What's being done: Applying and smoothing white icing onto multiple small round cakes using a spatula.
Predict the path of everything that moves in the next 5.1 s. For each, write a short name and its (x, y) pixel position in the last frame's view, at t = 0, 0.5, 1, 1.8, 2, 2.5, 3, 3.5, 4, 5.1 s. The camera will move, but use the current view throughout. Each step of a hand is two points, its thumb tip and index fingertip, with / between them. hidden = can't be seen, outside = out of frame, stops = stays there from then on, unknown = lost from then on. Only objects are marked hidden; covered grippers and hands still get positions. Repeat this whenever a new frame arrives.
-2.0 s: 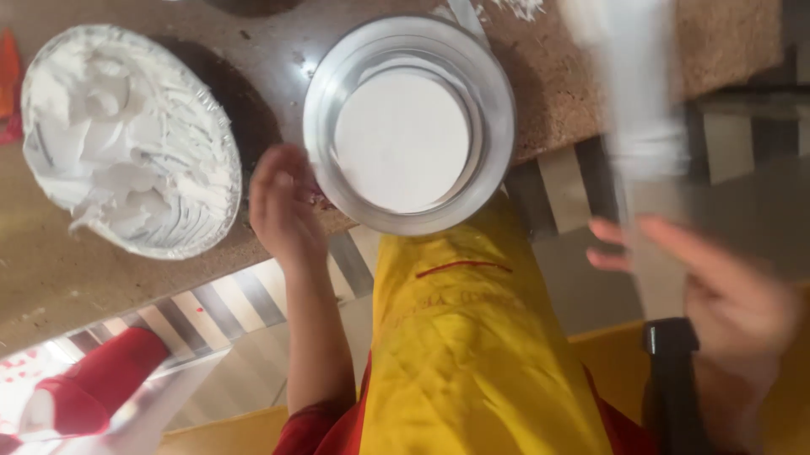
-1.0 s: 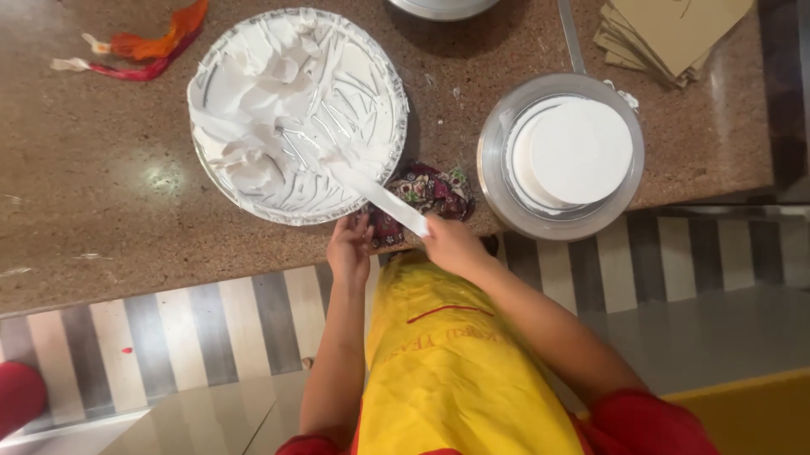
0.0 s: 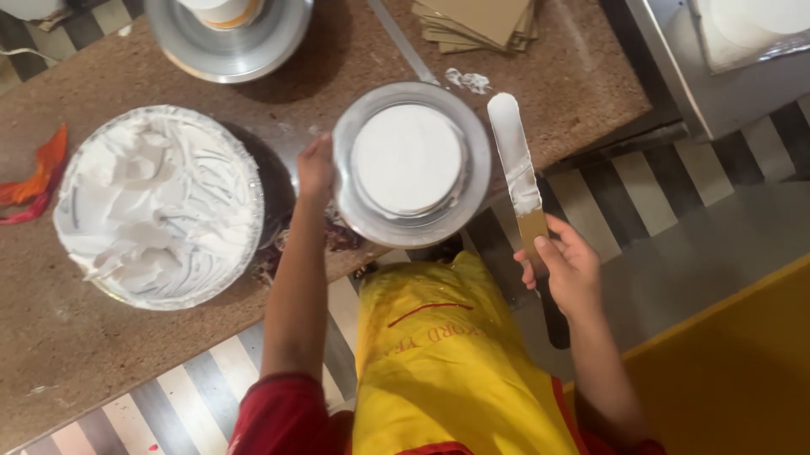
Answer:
black-handled icing spatula: (532, 225) (673, 231) (586, 245) (581, 226) (583, 225) (581, 231) (696, 205) (274, 234) (496, 259) (504, 273)
metal cake turntable: (410, 164) (438, 165) (438, 165) (438, 165) (438, 165) (438, 165) (430, 163) (429, 148) (414, 158) (419, 143)
round white iced cake: (408, 158) (447, 162) (447, 162) (447, 162) (447, 162) (447, 162) (427, 157) (436, 139) (420, 149) (421, 130)
left hand: (325, 146)/(338, 153) (469, 306)/(473, 303) (543, 282)/(550, 214) (540, 263)/(541, 204) (540, 262)/(541, 206) (532, 265)/(535, 211) (382, 223)/(354, 205) (289, 253)/(281, 240) (358, 208)/(372, 201) (353, 185)/(365, 171)
right hand: (540, 240)/(534, 218) (670, 259)/(657, 202) (560, 258)/(568, 214) (555, 237)/(558, 197) (556, 234)/(558, 195) (554, 240)/(554, 204) (708, 214)/(724, 180) (302, 243)/(315, 243) (495, 278)/(512, 249) (519, 282)/(511, 268)

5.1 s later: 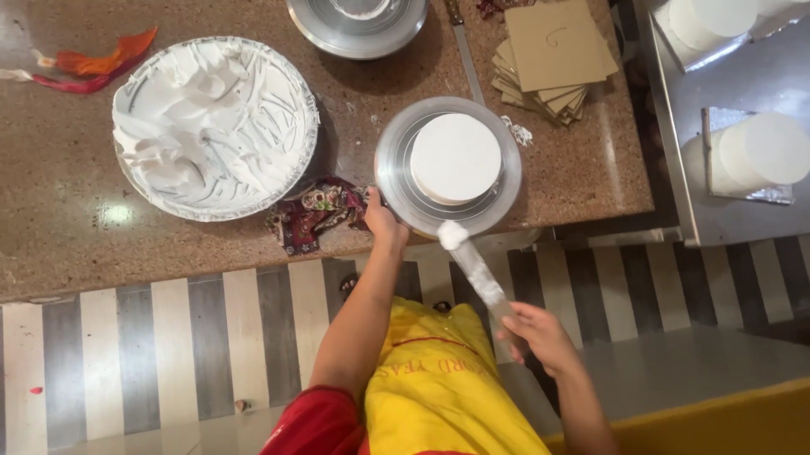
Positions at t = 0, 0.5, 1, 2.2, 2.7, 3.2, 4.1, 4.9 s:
black-handled icing spatula: (496, 303) (332, 218) (589, 241) (582, 177) stops
long wooden-handled knife: (464, 53) (464, 53) (464, 53) (484, 8) (613, 18) (534, 68) (346, 186) (364, 181)
metal cake turntable: (448, 168) (463, 177) (442, 190) (431, 167) (446, 160) (463, 163) (469, 169) (462, 166)
round white iced cake: (454, 158) (473, 169) (449, 183) (432, 160) (451, 150) (476, 153) (484, 157) (475, 157)
left hand: (370, 188)/(384, 180) (286, 230)/(273, 209) (360, 161)/(394, 165) (385, 434)/(393, 414) (393, 227)/(383, 209) (418, 229)/(416, 211) (401, 221)/(400, 209) (400, 220)/(404, 206)
right hand: (503, 319)/(496, 305) (348, 238)/(331, 215) (593, 253)/(590, 243) (481, 53)/(477, 12) (674, 5)/(640, 6) (641, 67)/(628, 77) (421, 189)/(420, 179) (424, 186)/(417, 174)

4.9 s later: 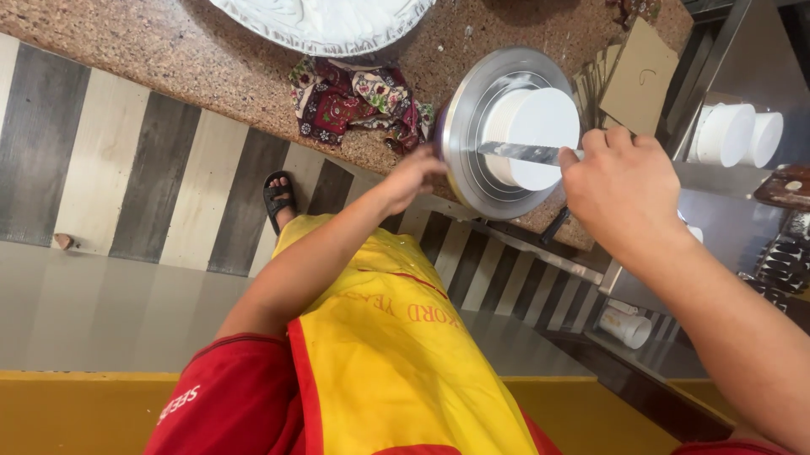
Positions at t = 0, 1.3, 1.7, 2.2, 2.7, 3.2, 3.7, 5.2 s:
black-handled icing spatula: (557, 224) (557, 224) (557, 224) (557, 224) (557, 224) (579, 213) (588, 231) (437, 293)
long wooden-handled knife: (664, 173) (567, 188) (378, 100) (602, 247) (606, 105) stops
metal cake turntable: (509, 134) (526, 152) stops
round white iced cake: (535, 136) (551, 154) stops
maroon patterned cloth: (358, 104) (358, 104) (358, 104) (358, 104) (407, 111) (378, 124) (401, 136) (368, 95)
left hand: (440, 159)/(438, 141) (346, 99)/(350, 82) (301, 67)/(299, 31) (325, 107)/(329, 102) (412, 95)/(393, 84) (327, 135)/(325, 128) (330, 132)/(330, 127) (336, 61)/(329, 50)
right hand: (581, 173)/(572, 152) (547, 212)/(542, 186) (368, 132)/(369, 104) (549, 241)/(551, 231) (551, 139)/(558, 130) (529, 231)/(565, 232) (545, 250)/(553, 243) (426, 307)/(425, 298)

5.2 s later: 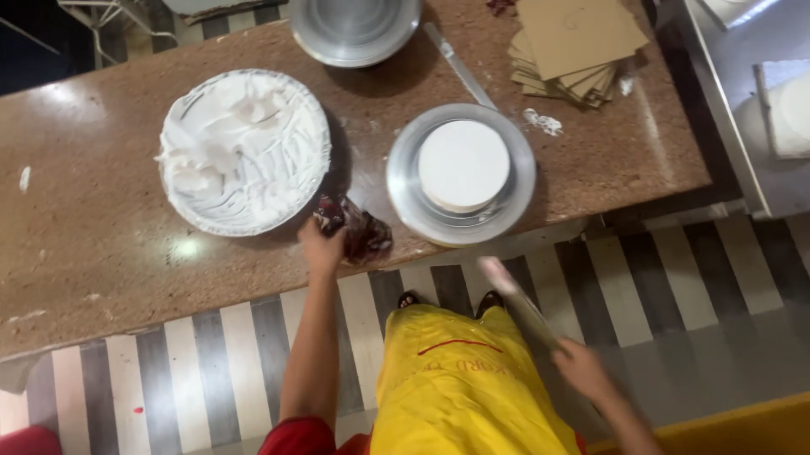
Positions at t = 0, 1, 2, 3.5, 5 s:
black-handled icing spatula: (544, 331) (552, 257) (545, 247) (358, 243) (551, 271)
maroon patterned cloth: (356, 230) (370, 244) stops
left hand: (346, 222)/(342, 218) (517, 291)/(515, 257) (512, 289)/(517, 257) (423, 317)/(419, 296) (548, 320)/(553, 274)
right hand: (551, 350)/(550, 342) (530, 265)/(530, 246) (521, 261)/(518, 243) (373, 251)/(360, 231) (562, 277)/(557, 260)

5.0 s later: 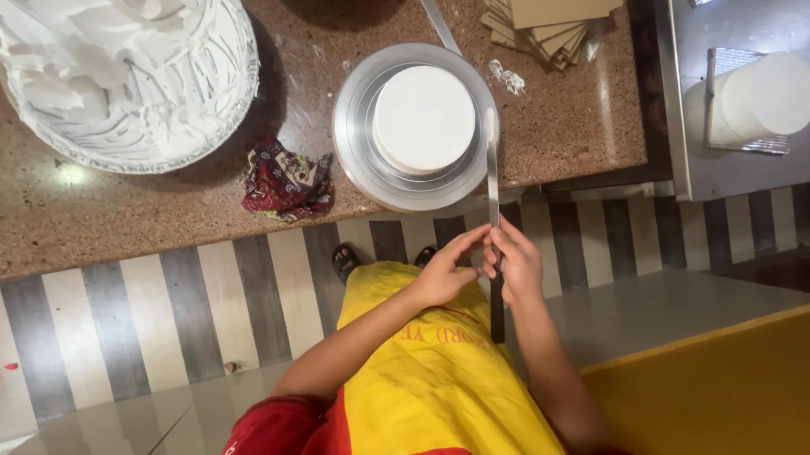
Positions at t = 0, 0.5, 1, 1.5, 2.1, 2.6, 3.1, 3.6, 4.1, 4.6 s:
black-handled icing spatula: (494, 225) (491, 218) (489, 217) (486, 214) (480, 208) (474, 205) (455, 199) (267, 188) (362, 240) (620, 303)
metal cake turntable: (416, 126) (416, 126) (416, 126) (416, 126) (416, 126) (416, 126) (416, 126) (423, 133) (404, 136) (404, 136)
left hand: (477, 274)/(490, 228) (473, 268)/(487, 221) (473, 263)/(484, 219) (471, 261)/(481, 216) (468, 253)/(476, 210) (463, 250)/(471, 206) (416, 222)/(409, 189) (355, 214)/(361, 203) (315, 193)/(328, 193) (390, 289)/(393, 284)
right hand: (497, 232)/(494, 214) (494, 224)/(490, 209) (491, 222)/(488, 207) (489, 219)/(485, 203) (481, 213)/(479, 196) (473, 209)/(473, 194) (461, 216)/(452, 211) (281, 206)/(262, 180) (384, 270)/(372, 255) (614, 325)/(625, 297)

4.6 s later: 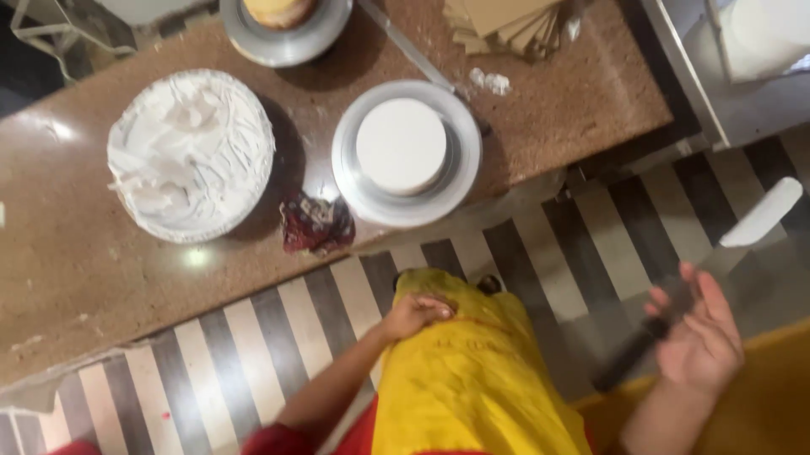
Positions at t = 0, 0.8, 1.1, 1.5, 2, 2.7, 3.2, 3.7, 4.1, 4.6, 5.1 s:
black-handled icing spatula: (696, 281) (521, 266) (520, 264) (518, 265) (675, 257) (706, 213) (774, 164) (684, 212) (667, 238) (648, 261) (548, 204)
square cardboard and foil cake board: (504, 10) (504, 10) (504, 10) (504, 10) (504, 10) (571, 20) outside (748, 232) (690, 201) (295, 272) (342, 176)
left hand: (448, 311)/(452, 306) (489, 278)/(499, 250) (490, 277)/(499, 250) (481, 274)/(487, 250) (462, 247)/(450, 233) (513, 88)/(507, 89) (591, 174)/(617, 163) (539, 254)/(530, 234) (566, 243)/(560, 236) (321, 290)/(339, 258) (338, 224)/(366, 212)
right hand: (696, 307)/(702, 273) (509, 271)/(504, 258) (510, 269)/(504, 256) (508, 271)/(502, 256) (670, 280)/(672, 267) (697, 253)/(716, 238) (745, 200)/(756, 181) (670, 241)/(688, 227) (654, 249)/(678, 230) (643, 263)/(643, 263) (547, 213)/(539, 188)

